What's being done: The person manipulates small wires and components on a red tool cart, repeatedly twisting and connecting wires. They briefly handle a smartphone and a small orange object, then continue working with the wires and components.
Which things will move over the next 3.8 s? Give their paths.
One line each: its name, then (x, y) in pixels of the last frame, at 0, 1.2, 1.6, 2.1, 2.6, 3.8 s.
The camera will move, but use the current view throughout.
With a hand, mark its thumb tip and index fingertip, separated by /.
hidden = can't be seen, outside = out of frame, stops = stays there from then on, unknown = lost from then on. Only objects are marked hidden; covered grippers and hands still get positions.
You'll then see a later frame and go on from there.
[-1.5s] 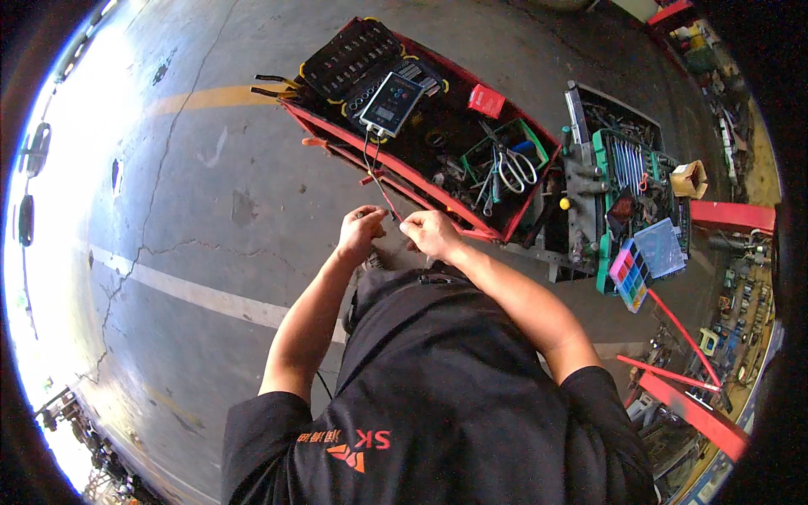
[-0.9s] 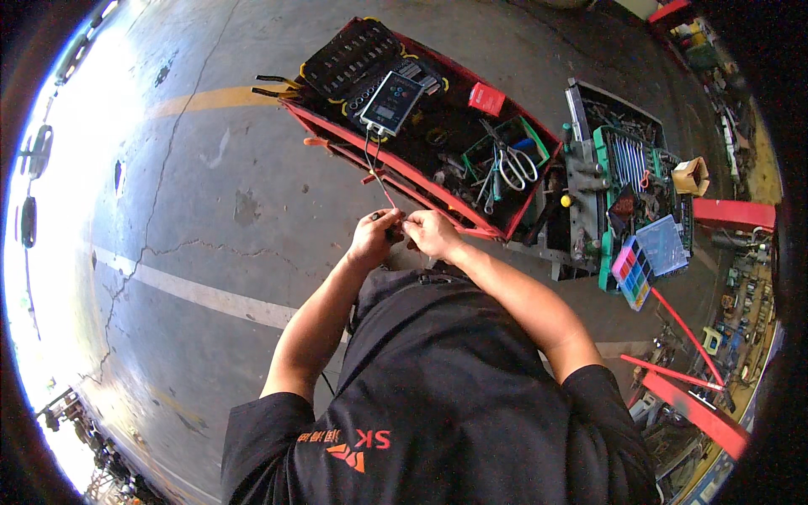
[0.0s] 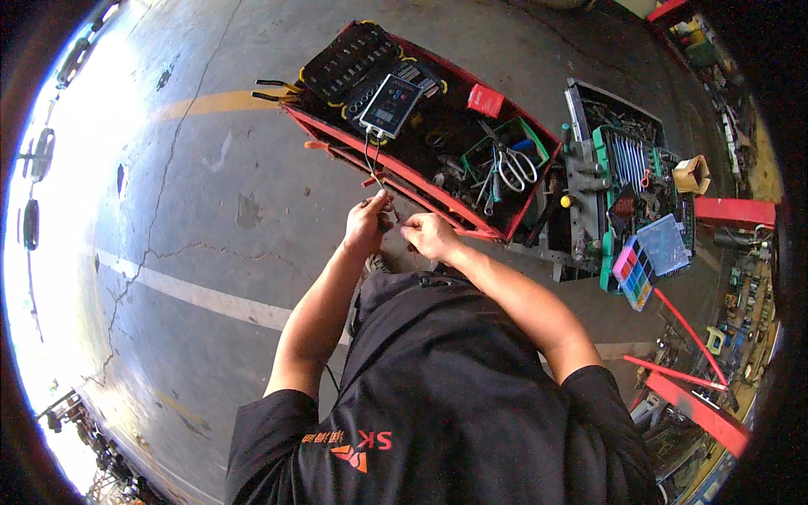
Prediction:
red tester wire: (381, 187) (385, 199) (387, 195) (384, 190) (383, 188) (394, 199)
small dark lighter: (365, 203) (371, 220) (374, 217) (370, 206) (368, 204) (364, 226)
left hand: (381, 193)/(388, 199) (388, 213)/(394, 213) (389, 208)/(399, 213) (387, 195)/(395, 201) (381, 194)/(389, 201) (383, 221)/(384, 225)

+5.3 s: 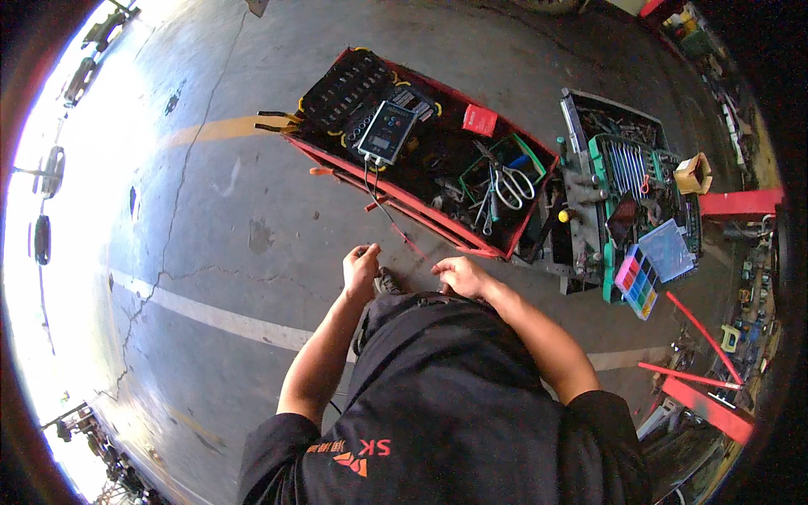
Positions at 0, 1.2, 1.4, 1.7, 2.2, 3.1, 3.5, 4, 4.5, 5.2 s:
red tester wire: (396, 227) (383, 236) (382, 235) (373, 239) (376, 234) (382, 234) (377, 235) (381, 233) (410, 244) (383, 234)
small dark lighter: (362, 251) (399, 259) (398, 258) (390, 252) (394, 249) (404, 255) (398, 252) (402, 256) hidden hidden
left hand: (375, 243)/(376, 252) (421, 254)/(422, 262) (420, 251)/(420, 261) (410, 243)/(411, 254) (412, 240)/(414, 249) (423, 249)/(425, 256) (416, 246)/(419, 253) (421, 250)/(424, 257) (384, 267)/(389, 277) (357, 311)/(357, 316)
right hand: (442, 276)/(433, 271) (434, 270)/(434, 268) (434, 269)/(434, 265) (438, 269)/(440, 262) (429, 262)/(433, 252) (433, 259)/(440, 257) (437, 262)/(440, 251) (433, 261)/(437, 257) (435, 260)/(440, 258) (418, 261)/(424, 256)

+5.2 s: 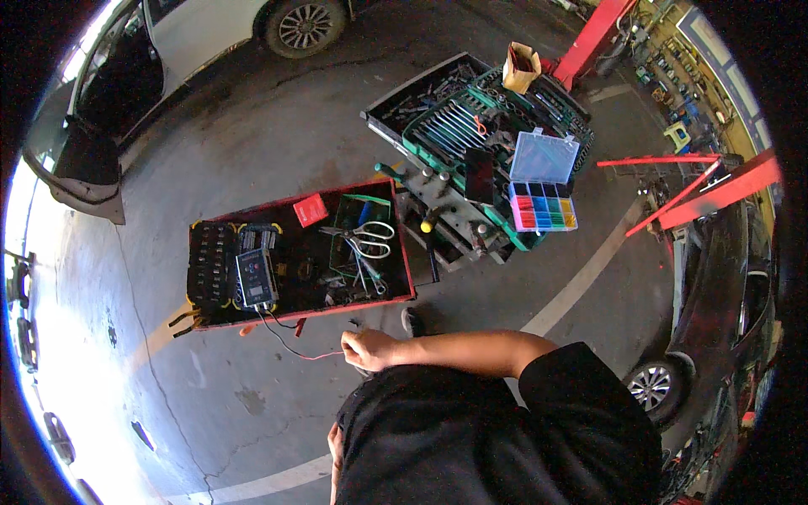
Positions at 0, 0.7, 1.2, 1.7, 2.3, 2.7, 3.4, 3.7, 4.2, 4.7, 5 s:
black tester wire: (282, 323) (282, 323) (282, 323) (282, 323) hidden hidden (282, 343) (273, 342) (272, 337) (266, 322) (267, 325)
left hand: (343, 418)/(347, 420) (351, 419)/(352, 414) (358, 426)/(355, 417) (340, 423)/(339, 419) (339, 358)/(333, 347) (326, 353)/(321, 341) (304, 358)/(301, 355) (283, 365)/(285, 366) (273, 357)/(281, 362) (266, 336)/(273, 331) (266, 339)/(272, 333)
right hand: (348, 356)/(349, 349) (351, 354)/(354, 348) (351, 355)/(354, 349) (348, 356)/(352, 350) (352, 341)/(342, 337) (328, 351)/(318, 340) (355, 319)/(359, 316) (330, 295)/(339, 291) (335, 292)/(340, 286) (334, 265)/(338, 265) (328, 270)/(332, 266)

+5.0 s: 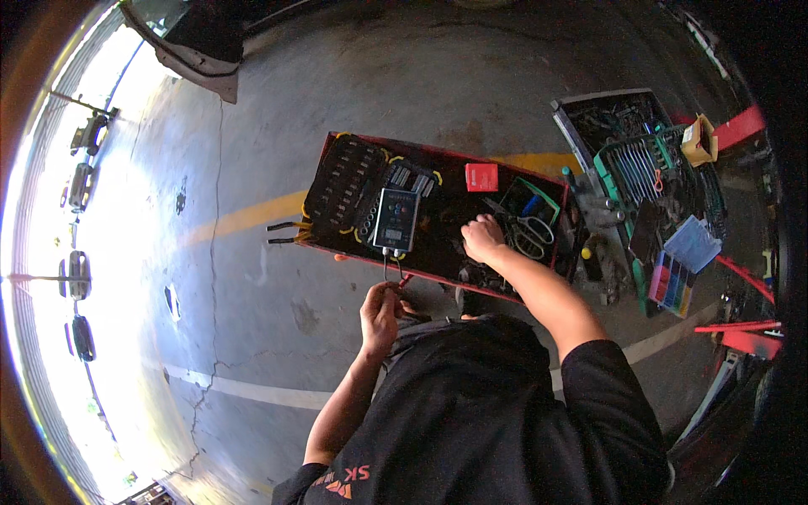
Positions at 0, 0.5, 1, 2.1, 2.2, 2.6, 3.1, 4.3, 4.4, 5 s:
black tester wire: (385, 269) (386, 271) (386, 270) (387, 274) (389, 276) (391, 281) stops
black battery clamp: hidden (463, 226) (409, 274) (361, 297) (354, 299) (367, 316) (364, 313) (377, 324) (377, 324) (366, 317)
left hand: (390, 290)/(397, 286) (399, 291)/(404, 286) (401, 284)/(409, 281) (359, 294)/(375, 283) (357, 299)/(369, 293) (372, 315)/(374, 313) (369, 321)/(374, 318) (378, 326)/(382, 317) stops
right hand: (467, 239)/(471, 236) (476, 223)/(471, 240) (425, 267)/(428, 288) (395, 298)/(394, 296) (399, 295)/(399, 292) (409, 316)/(409, 310) (408, 316)/(410, 314) (405, 318)/(405, 314) (405, 317)/(406, 314) (407, 305)/(404, 299)

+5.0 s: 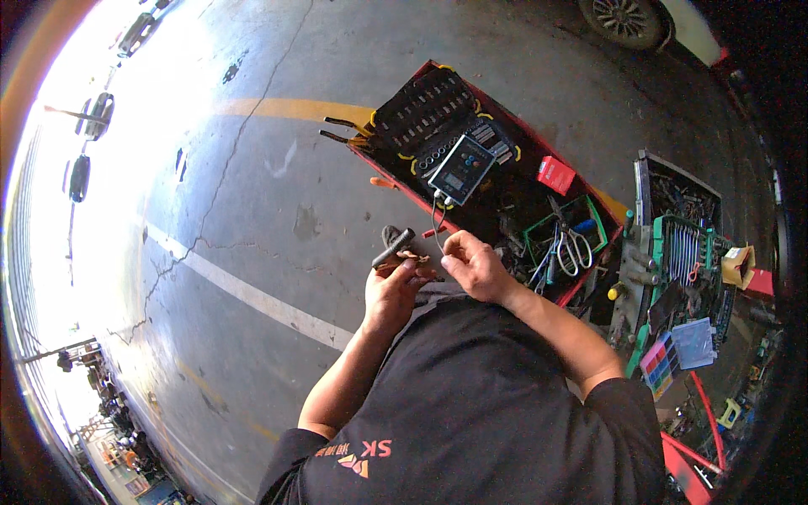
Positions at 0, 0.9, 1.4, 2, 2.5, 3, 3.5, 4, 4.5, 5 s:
black battery clamp: (396, 250) (428, 287) (433, 288) (410, 277) (411, 278) (411, 283) (412, 282) (415, 283) (428, 281) (433, 282)
left hand: (408, 263)/(410, 257) (408, 275)/(421, 261) (424, 268)/(427, 260) (409, 266)/(421, 260) (415, 270)/(420, 270) (410, 271)/(419, 269) (406, 265)/(420, 269) (412, 268)/(423, 271) (417, 268)/(426, 255) (423, 268)/(437, 257)
right hand: (444, 256)/(443, 249) (441, 281)/(441, 265) (441, 276)/(439, 266) (449, 266)/(446, 247) (447, 260)/(434, 248) (442, 266)/(436, 258) (443, 265)/(432, 261) (446, 264)/(435, 261) (442, 265)/(443, 252) (436, 271)/(441, 264)

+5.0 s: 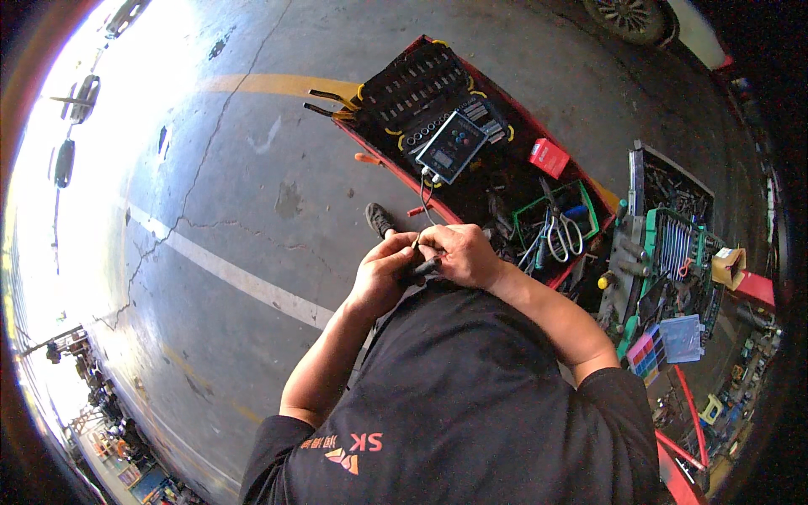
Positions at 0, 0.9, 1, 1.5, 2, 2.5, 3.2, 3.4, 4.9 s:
black battery clamp: (419, 263) (403, 258) (402, 256) (402, 264) (398, 268) (399, 261) (422, 263) (422, 261) (414, 258)
left hand: (409, 247)/(424, 237) (405, 246)/(417, 239) (402, 245)/(414, 238) (399, 252)/(407, 252) (400, 252)/(407, 256) (403, 251)/(409, 254) (415, 256)/(414, 240) (418, 257)/(416, 240) (408, 244)/(412, 247)
right hand: (423, 251)/(428, 244) (445, 237)/(427, 229) (439, 231)/(427, 220) (433, 246)/(426, 241) (432, 247)/(425, 242) (433, 244)/(427, 239) (423, 248)/(420, 244) (425, 246)/(422, 243) (423, 233)/(419, 242)

